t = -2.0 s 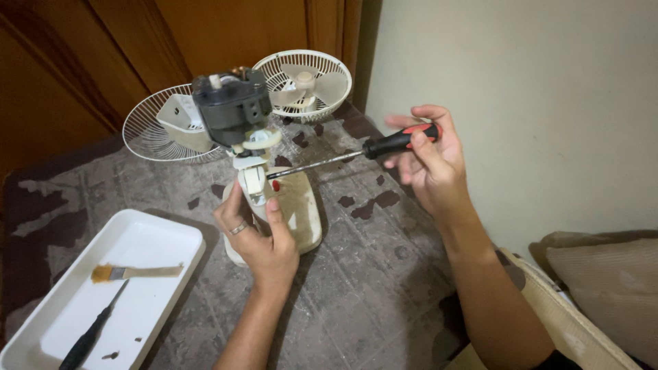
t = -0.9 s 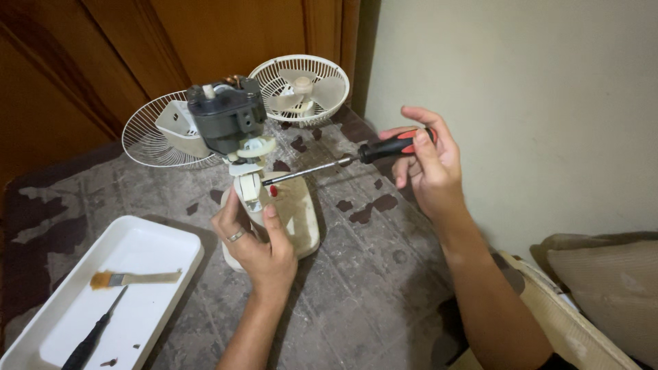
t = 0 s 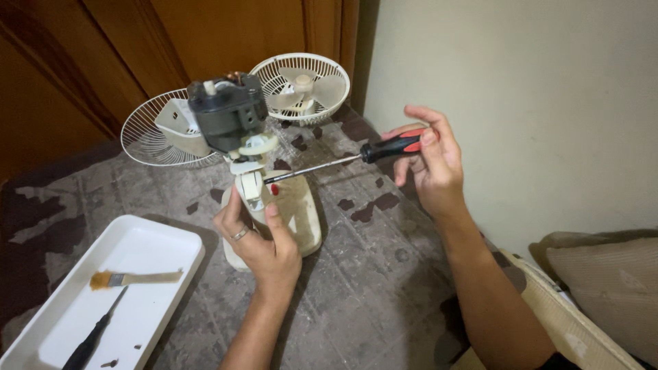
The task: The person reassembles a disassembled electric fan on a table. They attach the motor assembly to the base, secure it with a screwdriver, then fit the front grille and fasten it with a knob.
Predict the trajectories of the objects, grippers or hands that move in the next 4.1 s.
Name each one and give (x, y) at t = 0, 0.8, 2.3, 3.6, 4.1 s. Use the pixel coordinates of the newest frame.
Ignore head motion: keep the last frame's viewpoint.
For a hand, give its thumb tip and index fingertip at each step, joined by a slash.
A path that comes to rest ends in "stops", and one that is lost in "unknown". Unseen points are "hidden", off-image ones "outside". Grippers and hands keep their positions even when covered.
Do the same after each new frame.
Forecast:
right hand: (431, 128)/(410, 109) (419, 134)/(404, 117) (416, 132)/(411, 99) (411, 129)/(401, 130) (415, 134)/(407, 119)

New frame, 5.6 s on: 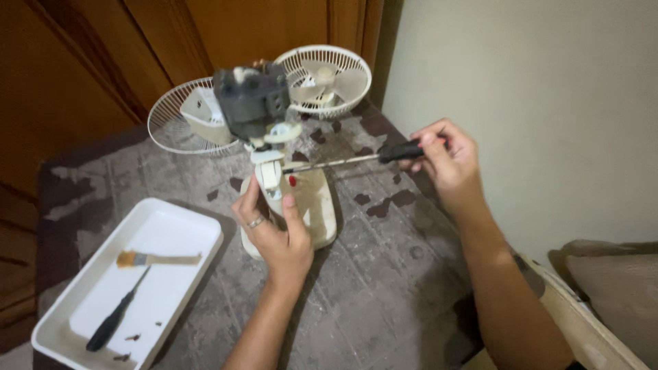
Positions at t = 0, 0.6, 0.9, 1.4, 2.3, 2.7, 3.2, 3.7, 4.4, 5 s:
red and black screwdriver: (376, 156) (420, 156) (401, 187) (361, 221) (364, 255) stops
fan stand with exposed motor: (269, 171) (278, 171) (283, 171) (282, 171) (281, 173) (283, 174) (282, 172) (263, 168) (282, 172) (289, 170)
left hand: (286, 197)/(253, 177) (293, 197)/(259, 177) (297, 195)/(262, 175) (297, 196)/(262, 178) (298, 197)/(263, 178) (299, 197)/(266, 178) (293, 196)/(264, 179) (280, 188)/(244, 169) (294, 193)/(263, 166) (301, 198)/(263, 176)
right hand: (427, 133)/(416, 139) (463, 110)/(449, 127) (429, 130)/(411, 149) (344, 186)/(360, 159) (324, 215)/(320, 187) (317, 241)/(308, 198) (314, 248)/(300, 202) (308, 238)/(303, 190) (322, 203)/(323, 172) (323, 201)/(323, 174)

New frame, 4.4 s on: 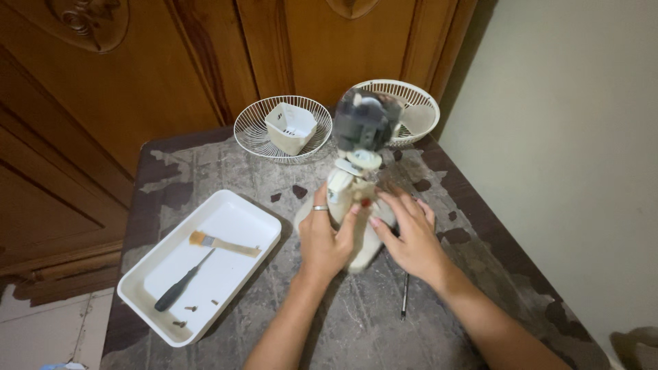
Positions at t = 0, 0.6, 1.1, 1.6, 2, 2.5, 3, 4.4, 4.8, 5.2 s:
fan stand with exposed motor: (345, 185) (352, 185) (360, 183) (351, 177) (351, 177) (346, 180) (346, 180) (331, 166) (325, 168) (325, 166)
left hand: (354, 206)/(332, 177) (360, 212)/(331, 185) (385, 170)/(341, 125) (332, 146)/(330, 121) (357, 162)/(338, 133) (357, 167)/(332, 136) (366, 170)/(335, 143) (345, 172)/(336, 159) (336, 177)/(331, 160) (335, 177)/(325, 162)

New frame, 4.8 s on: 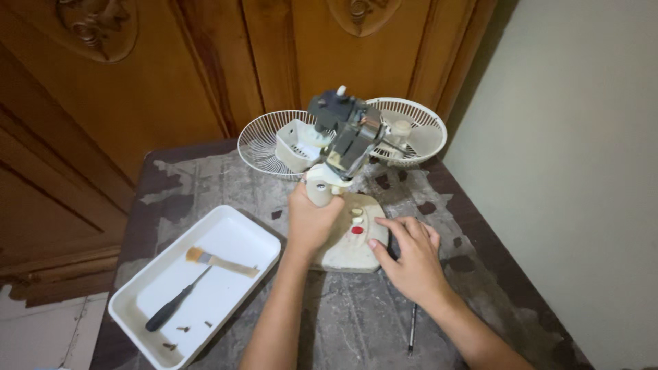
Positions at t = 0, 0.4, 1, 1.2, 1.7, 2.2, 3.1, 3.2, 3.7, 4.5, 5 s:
fan stand with exposed motor: (328, 184) (328, 183) (330, 185) (331, 188) (326, 189) (326, 186) (274, 222) stops
translucent three-blade propeller: (401, 128) (401, 128) (401, 128) (401, 128) (406, 125) (415, 110) (263, 136) (211, 147) (181, 179) (202, 174) (202, 174)
left hand: (339, 194)/(334, 177) (338, 195)/(328, 179) (344, 191)/(327, 175) (344, 194)/(326, 176) (344, 196)/(327, 180) (342, 192)/(328, 178) (125, 200)/(125, 183) (60, 200)/(62, 185) (137, 203)/(74, 198) (179, 212)/(172, 198) (297, 237)/(308, 203)
right hand: (374, 245)/(379, 221) (374, 245)/(379, 223) (383, 223)/(388, 211) (389, 195)/(392, 186) (415, 144)/(424, 113) (433, 126)/(437, 111) (266, 177)/(264, 146) (207, 202)/(186, 158) (180, 205)/(171, 186) (190, 225)/(173, 195) (327, 260)/(314, 191)

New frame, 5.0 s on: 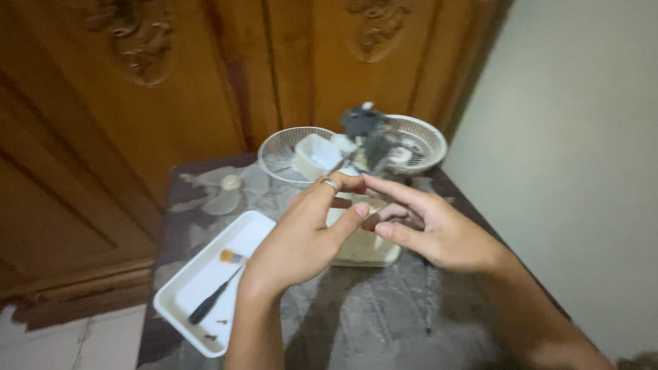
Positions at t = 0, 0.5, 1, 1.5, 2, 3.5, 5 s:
fan stand with exposed motor: (355, 168) (355, 168) (355, 168) (355, 168) (362, 186) (378, 179) (369, 205)
cream plastic fan grille: (409, 145) (409, 145) (409, 145) (415, 149) (408, 148) (482, 107) (384, 187)
left hand: (364, 206)/(365, 185) (415, 232)/(402, 207) (415, 238)/(405, 216) (413, 240)/(402, 219) (366, 189)/(343, 177) (390, 197)/(371, 170) (331, 210)/(330, 191)
right hand: (380, 230)/(363, 179) (426, 193)/(424, 178) (422, 201)/(427, 171) (428, 194)/(437, 182) (434, 184)/(446, 176) (452, 191)/(474, 184) (410, 234)/(427, 214)

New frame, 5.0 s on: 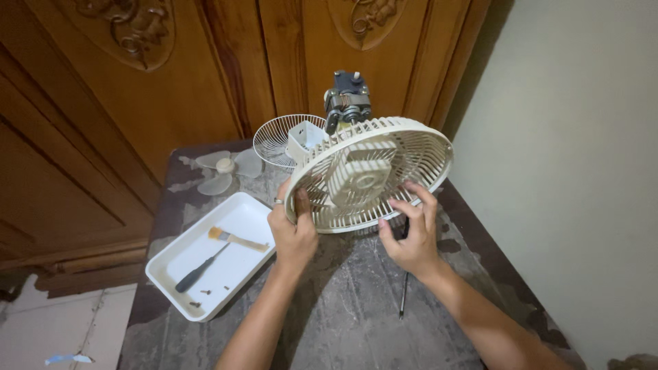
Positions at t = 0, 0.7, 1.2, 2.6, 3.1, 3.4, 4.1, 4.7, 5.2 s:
fan stand with exposed motor: (347, 109) (347, 109) (347, 109) (347, 109) (347, 109) (347, 109) (346, 202) stops
cream plastic fan grille: (365, 176) (346, 161) (356, 162) (360, 130) (364, 128) (364, 123) (367, 108) (358, 110) (355, 115)
left hand: (302, 191)/(302, 173) (286, 182)/(292, 175) (296, 183)/(289, 160) (305, 131)/(298, 124) (307, 148)/(314, 130) (307, 141)/(321, 125) (307, 122)/(329, 116) (302, 131)/(320, 121) (301, 141)/(313, 120)
right hand: (382, 220)/(395, 200) (419, 144)/(428, 131) (414, 132)/(405, 127) (420, 138)/(380, 116) (425, 127)/(382, 110) (431, 122)/(389, 104) (478, 99)/(395, 90) (463, 112)/(391, 103) (454, 107)/(381, 109)

